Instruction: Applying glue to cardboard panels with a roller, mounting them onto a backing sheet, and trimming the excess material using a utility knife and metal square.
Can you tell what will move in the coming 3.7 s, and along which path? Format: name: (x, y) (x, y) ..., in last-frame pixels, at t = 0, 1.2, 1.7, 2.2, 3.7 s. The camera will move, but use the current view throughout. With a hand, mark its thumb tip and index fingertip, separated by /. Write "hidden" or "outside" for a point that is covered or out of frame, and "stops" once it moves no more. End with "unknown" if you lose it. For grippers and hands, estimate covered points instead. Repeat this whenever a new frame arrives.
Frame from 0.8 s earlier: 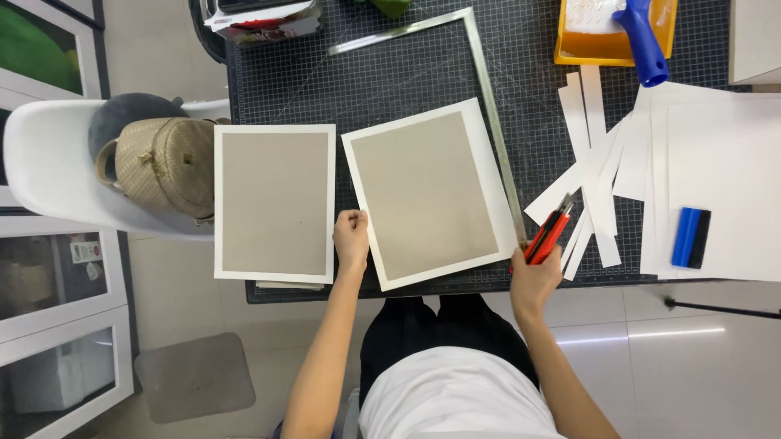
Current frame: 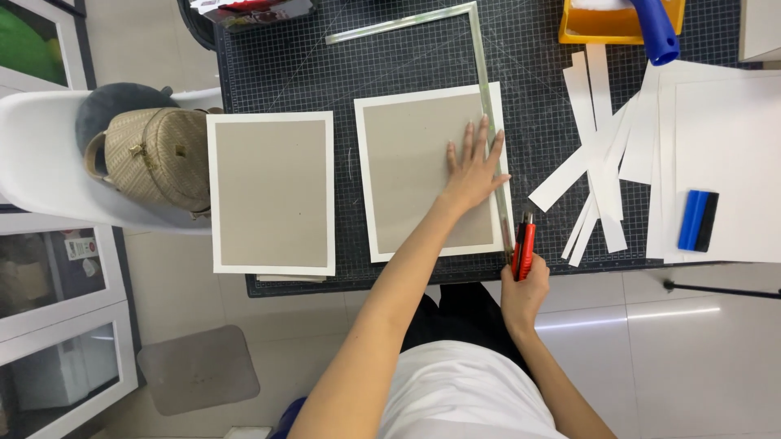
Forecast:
cardboard panel on white backing sheet: (430, 172) (428, 175) (425, 170) (432, 176) (413, 179)
metal L-shaped square: (487, 98) (483, 98) (484, 96) (486, 109) (470, 102)
red utility knife: (525, 246) (496, 113) (511, 260) (518, 199) (569, 198)
left hand: (510, 176)/(503, 133) (486, 192)/(489, 128) (487, 189)/(487, 129) (477, 194)/(472, 142) (363, 184)/(360, 191)
right hand: (506, 268)/(522, 254) (495, 130)/(494, 101) (516, 278)/(510, 250) (523, 214)/(519, 186) (475, 262)/(496, 230)

